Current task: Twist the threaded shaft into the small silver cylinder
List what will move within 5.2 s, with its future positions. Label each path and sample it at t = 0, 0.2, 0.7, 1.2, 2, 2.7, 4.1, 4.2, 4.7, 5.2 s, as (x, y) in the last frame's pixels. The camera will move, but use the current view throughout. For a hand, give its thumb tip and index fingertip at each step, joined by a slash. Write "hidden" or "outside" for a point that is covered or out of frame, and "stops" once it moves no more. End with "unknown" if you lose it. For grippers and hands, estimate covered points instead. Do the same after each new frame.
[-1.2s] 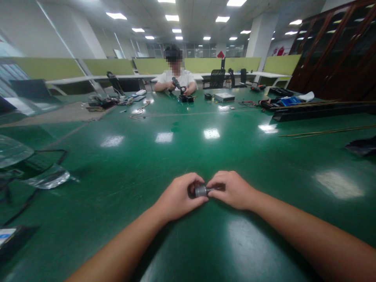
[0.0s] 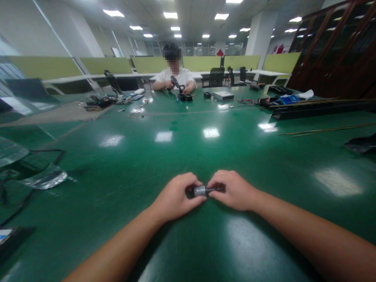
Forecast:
right hand: (211, 195)/(209, 193) (212, 195)/(209, 193) (214, 195)/(212, 192) (217, 195)/(214, 192) (221, 194)/(218, 192) (224, 194)/(222, 191) (209, 195)/(206, 192) (209, 194)/(206, 191) (209, 195)/(207, 192) (210, 195)/(208, 194)

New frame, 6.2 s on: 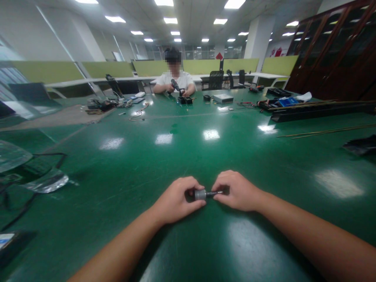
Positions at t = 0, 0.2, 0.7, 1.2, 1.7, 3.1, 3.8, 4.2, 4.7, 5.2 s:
right hand: (216, 198)/(214, 196) (217, 197)/(215, 195) (220, 196)/(218, 195) (223, 195)/(221, 194) (226, 192)/(225, 191) (210, 197)/(209, 194) (212, 197)/(211, 195) (214, 197)/(212, 195) (218, 197)/(217, 194) (222, 196)/(221, 194)

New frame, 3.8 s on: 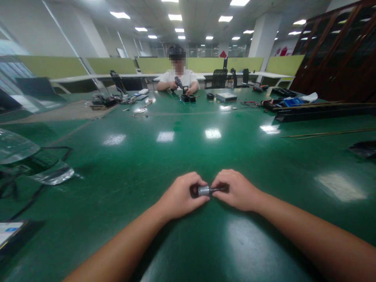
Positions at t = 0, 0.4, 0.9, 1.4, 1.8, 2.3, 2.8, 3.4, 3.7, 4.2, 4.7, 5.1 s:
right hand: (214, 194)/(213, 192) (216, 194)/(215, 192) (221, 194)/(220, 192) (224, 193)/(223, 192) (226, 193)/(224, 191) (228, 193)/(226, 191) (231, 190)/(230, 188) (213, 195)/(212, 194) (215, 197)/(211, 191) (215, 195)/(213, 192) stops

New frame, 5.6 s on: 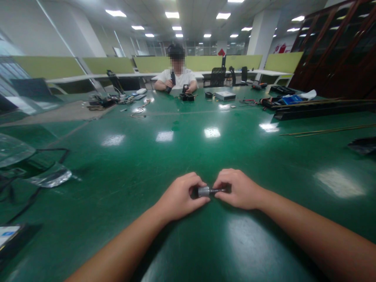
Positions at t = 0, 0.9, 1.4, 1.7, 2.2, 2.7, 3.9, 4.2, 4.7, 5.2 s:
right hand: (218, 196)/(216, 193) (223, 194)/(220, 192) (226, 193)/(223, 193) (227, 193)/(224, 192) (229, 192)/(226, 191) (230, 193)/(227, 191) (214, 195)/(211, 192) (214, 194)/(210, 191) (214, 194)/(212, 192) (216, 195)/(214, 193)

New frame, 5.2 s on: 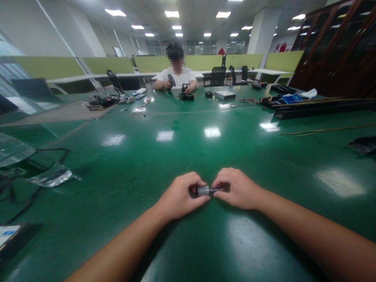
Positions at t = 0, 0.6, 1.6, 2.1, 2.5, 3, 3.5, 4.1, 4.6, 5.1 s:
right hand: (216, 194)/(214, 192) (220, 194)/(218, 192) (227, 192)/(225, 190) (231, 191)/(228, 189) (216, 194)/(214, 192) (212, 196)/(209, 191) (213, 193)/(210, 191) (215, 194)/(212, 191) (216, 194)/(214, 192) (220, 192)/(217, 190)

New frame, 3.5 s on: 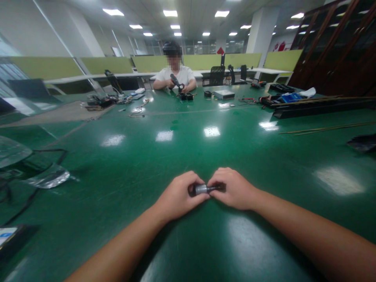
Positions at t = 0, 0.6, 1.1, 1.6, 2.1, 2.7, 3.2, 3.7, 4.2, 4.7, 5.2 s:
left hand: (206, 196)/(204, 189) (206, 197)/(203, 191) (206, 197)/(202, 190) (206, 197)/(202, 190) (207, 196)/(203, 189) (206, 197)/(202, 190) (205, 194)/(203, 188) (205, 193)/(202, 189) (206, 192)/(203, 187) (202, 193)/(200, 187) (201, 190)/(200, 184)
right hand: (212, 193)/(209, 190) (213, 194)/(210, 191) (215, 194)/(212, 192) (218, 192)/(215, 190) (225, 192)/(222, 190) (230, 191)/(226, 188) (230, 190)/(227, 187) (224, 189)/(221, 186) (217, 190)/(215, 187) (211, 193)/(205, 183) (210, 190)/(204, 181)

